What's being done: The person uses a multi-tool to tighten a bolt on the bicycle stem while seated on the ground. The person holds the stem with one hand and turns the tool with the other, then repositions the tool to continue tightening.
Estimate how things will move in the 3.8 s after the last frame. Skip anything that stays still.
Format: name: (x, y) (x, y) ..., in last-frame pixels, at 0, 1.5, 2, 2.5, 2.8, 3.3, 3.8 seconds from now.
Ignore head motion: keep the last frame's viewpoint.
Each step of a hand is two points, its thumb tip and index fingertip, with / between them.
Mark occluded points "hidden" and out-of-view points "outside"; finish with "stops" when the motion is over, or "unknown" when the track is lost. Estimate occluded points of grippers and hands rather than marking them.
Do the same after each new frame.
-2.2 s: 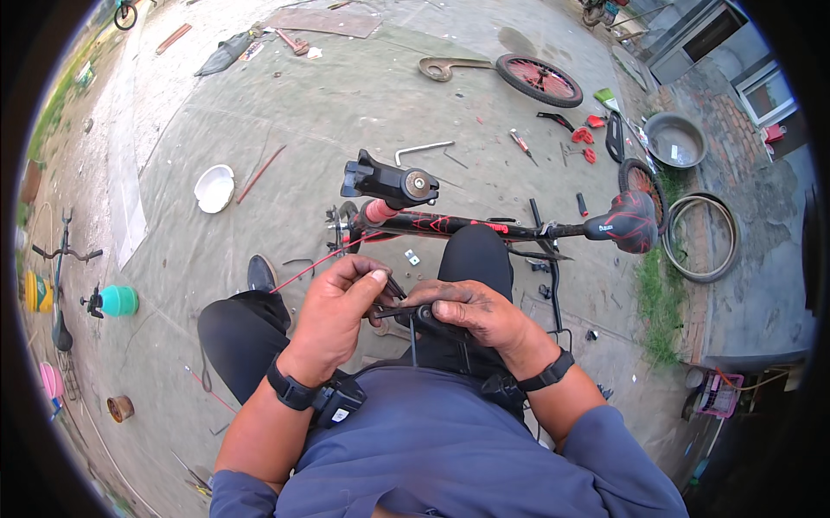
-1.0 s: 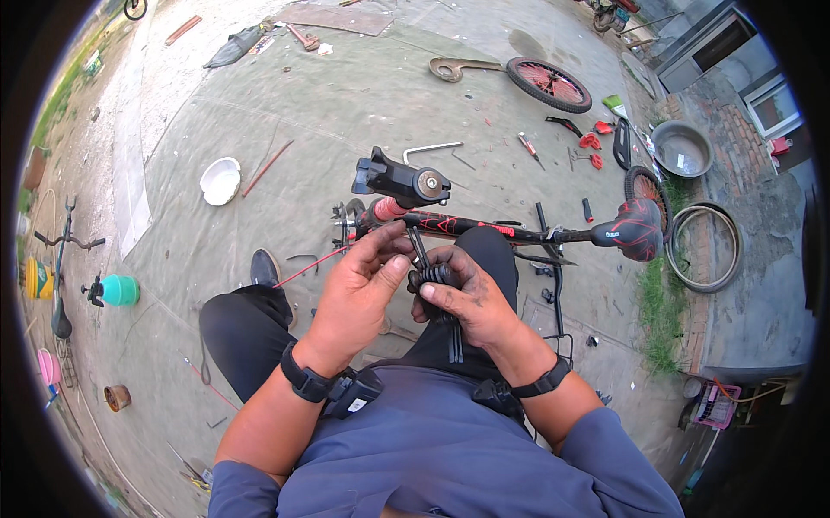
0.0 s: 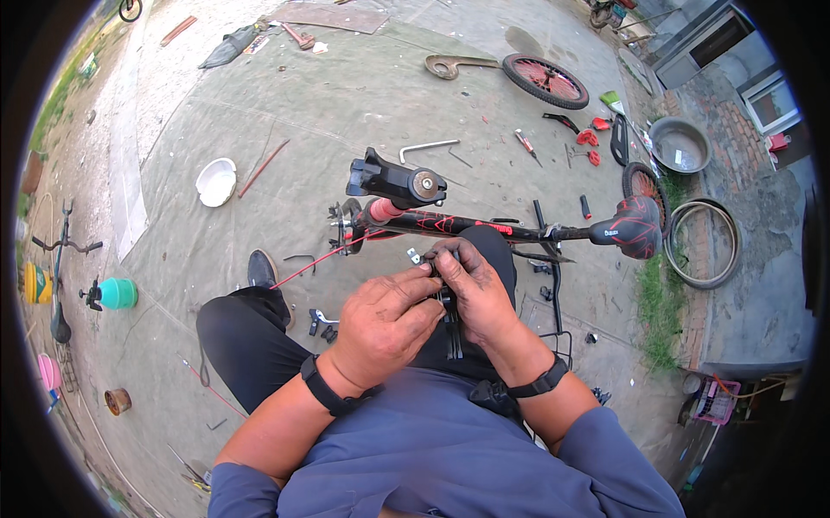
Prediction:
black folding multi-tool: (445, 295) (430, 294) (429, 292) stops
left hand: (431, 314)/(438, 305) (423, 287)/(437, 283) (415, 285)/(433, 281) (419, 292)/(428, 275) stops
right hand: (440, 251)/(430, 254) (438, 225)/(413, 253) (443, 221)/(413, 250) (442, 220)/(397, 223) (444, 219)/(443, 190) (396, 212)/(409, 174) (397, 210)/(410, 175)

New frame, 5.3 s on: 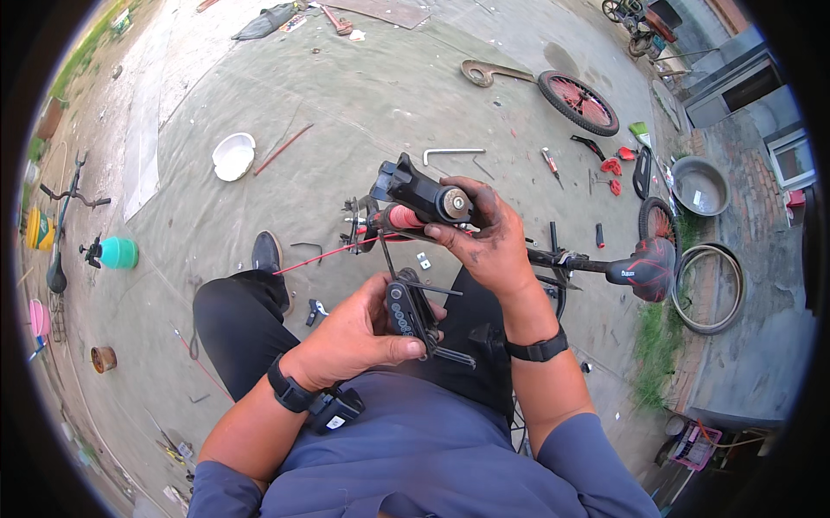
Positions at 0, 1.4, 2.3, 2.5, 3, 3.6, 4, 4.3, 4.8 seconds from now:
black folding multi-tool: (410, 315) (408, 347) (415, 352) (419, 351) (411, 343) (413, 343) (413, 345) (406, 339) (401, 338)
left hand: (427, 345)/(421, 287) (404, 381)/(429, 315) (424, 394)/(428, 316) (423, 386)/(429, 313) (422, 384)/(422, 311) (419, 382)/(436, 317) (412, 369)/(447, 325) (405, 342)/(440, 324) (410, 352)/(425, 332)
right hand: (426, 234)/(444, 183) (447, 325)/(428, 290) (452, 309)/(446, 294) (455, 306)/(448, 293) (457, 319)/(459, 314) (441, 352)/(442, 316) (415, 364)/(423, 288) (413, 359)/(425, 287) (432, 321)/(429, 279)

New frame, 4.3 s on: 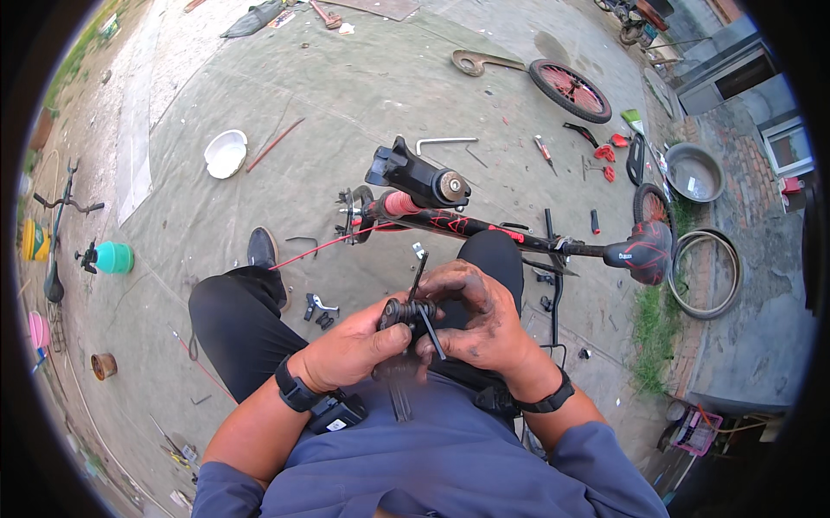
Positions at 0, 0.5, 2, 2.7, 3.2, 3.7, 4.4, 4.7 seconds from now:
black folding multi-tool: (406, 326) (401, 325) (410, 320) (453, 295) (474, 285) (475, 283) (475, 281) (459, 271)
left hand: (405, 329)/(439, 311) (411, 339)/(424, 319) (413, 326)/(427, 284) (447, 292)/(432, 257) (455, 277)/(453, 259) (457, 274)/(452, 257) (460, 277)/(454, 258) (471, 283)/(447, 250)
right hand: (413, 346)/(423, 273) (431, 307)/(426, 265) (422, 290)/(406, 275) (467, 332)/(470, 276) (502, 319)/(506, 281) (503, 317)/(507, 279) (520, 224)/(494, 188) (478, 218)/(456, 179)

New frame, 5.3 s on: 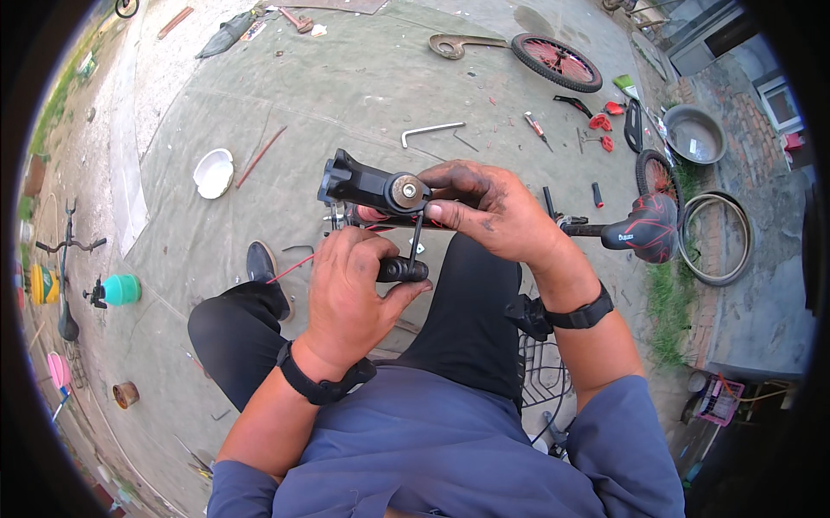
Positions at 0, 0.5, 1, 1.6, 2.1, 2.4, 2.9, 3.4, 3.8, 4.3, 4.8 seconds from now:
black folding multi-tool: (396, 269) (387, 267) (397, 267) (406, 269) (406, 269) (404, 269) (359, 252) (365, 257) (367, 259) (440, 293) (440, 293)
left hand: (418, 285)/(392, 253) (394, 281)/(392, 251) (394, 278)/(399, 248) (403, 287)/(404, 251) (403, 287)/(405, 252) (396, 286)/(403, 252) (377, 273)/(311, 197) (392, 282)/(348, 222) (409, 299)/(355, 212) (408, 292)/(435, 248) (436, 310)/(425, 251)
right hand: (430, 209)/(415, 186) (426, 217)/(419, 178) (390, 224)/(392, 170) (389, 218)/(393, 172) (388, 218)/(392, 172) (387, 218)/(392, 172) (384, 216)/(390, 170) (384, 219)/(391, 173) stops

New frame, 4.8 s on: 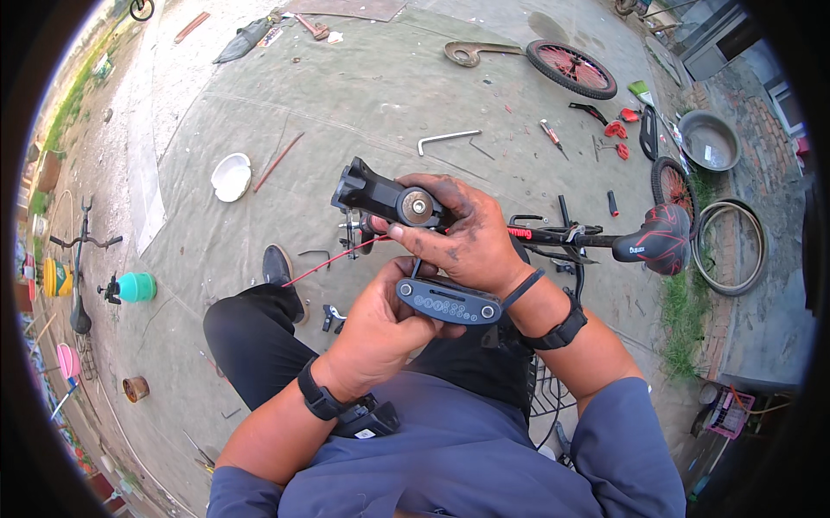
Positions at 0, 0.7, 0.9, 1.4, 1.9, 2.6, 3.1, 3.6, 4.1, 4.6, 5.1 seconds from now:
black folding multi-tool: (449, 300) (450, 301) (446, 298) (411, 292) (405, 287) (402, 304) (405, 299) (387, 311) (388, 315) (387, 317) (394, 321)
left hand: (444, 317)/(435, 260) (441, 321)/(433, 277) (454, 323)/(433, 278) (433, 317)/(413, 280) (403, 300)/(402, 271) (433, 301)/(424, 289) (422, 315)/(422, 283) (409, 314)/(399, 273) (413, 317)/(410, 278) (400, 288)/(413, 273) (386, 295)/(411, 271)
right hand: (394, 233)/(398, 186) (425, 246)/(400, 183) (433, 242)/(400, 181) (431, 243)/(401, 183) (435, 236)/(403, 182) (434, 231)/(404, 182) (433, 231)/(405, 181) (431, 233)/(404, 182) (414, 221)/(386, 177) (420, 204)/(386, 174) (427, 205)/(390, 176)

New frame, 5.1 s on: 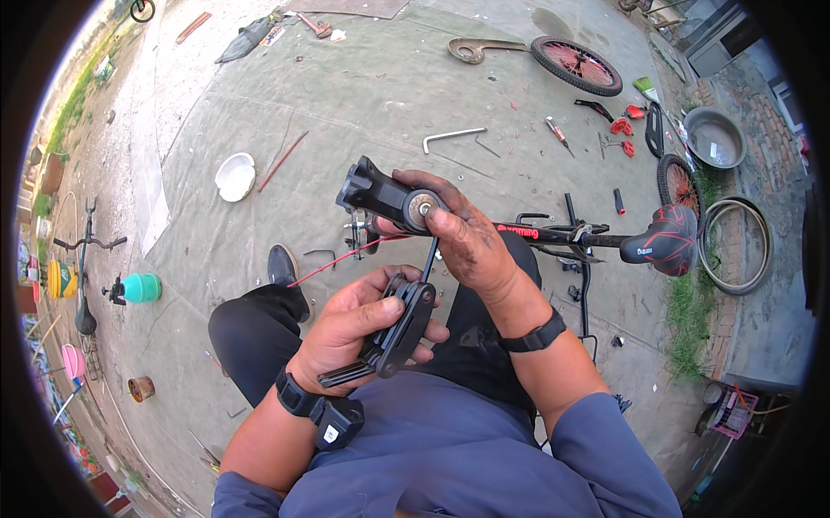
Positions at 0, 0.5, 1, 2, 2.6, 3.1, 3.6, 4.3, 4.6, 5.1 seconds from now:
black folding multi-tool: (401, 325) (401, 325) (397, 324) (417, 302) (408, 302) (418, 318) (402, 297) (396, 324) (398, 325) (405, 323)
left hand: (392, 300)/(417, 275) (408, 304)/(414, 273) (372, 291)/(412, 265) (448, 311)/(415, 273) (425, 311)/(400, 282) (423, 300)/(425, 281) (425, 311)/(395, 272) (432, 315)/(407, 294) (425, 299)/(427, 289) (388, 284)/(431, 281)

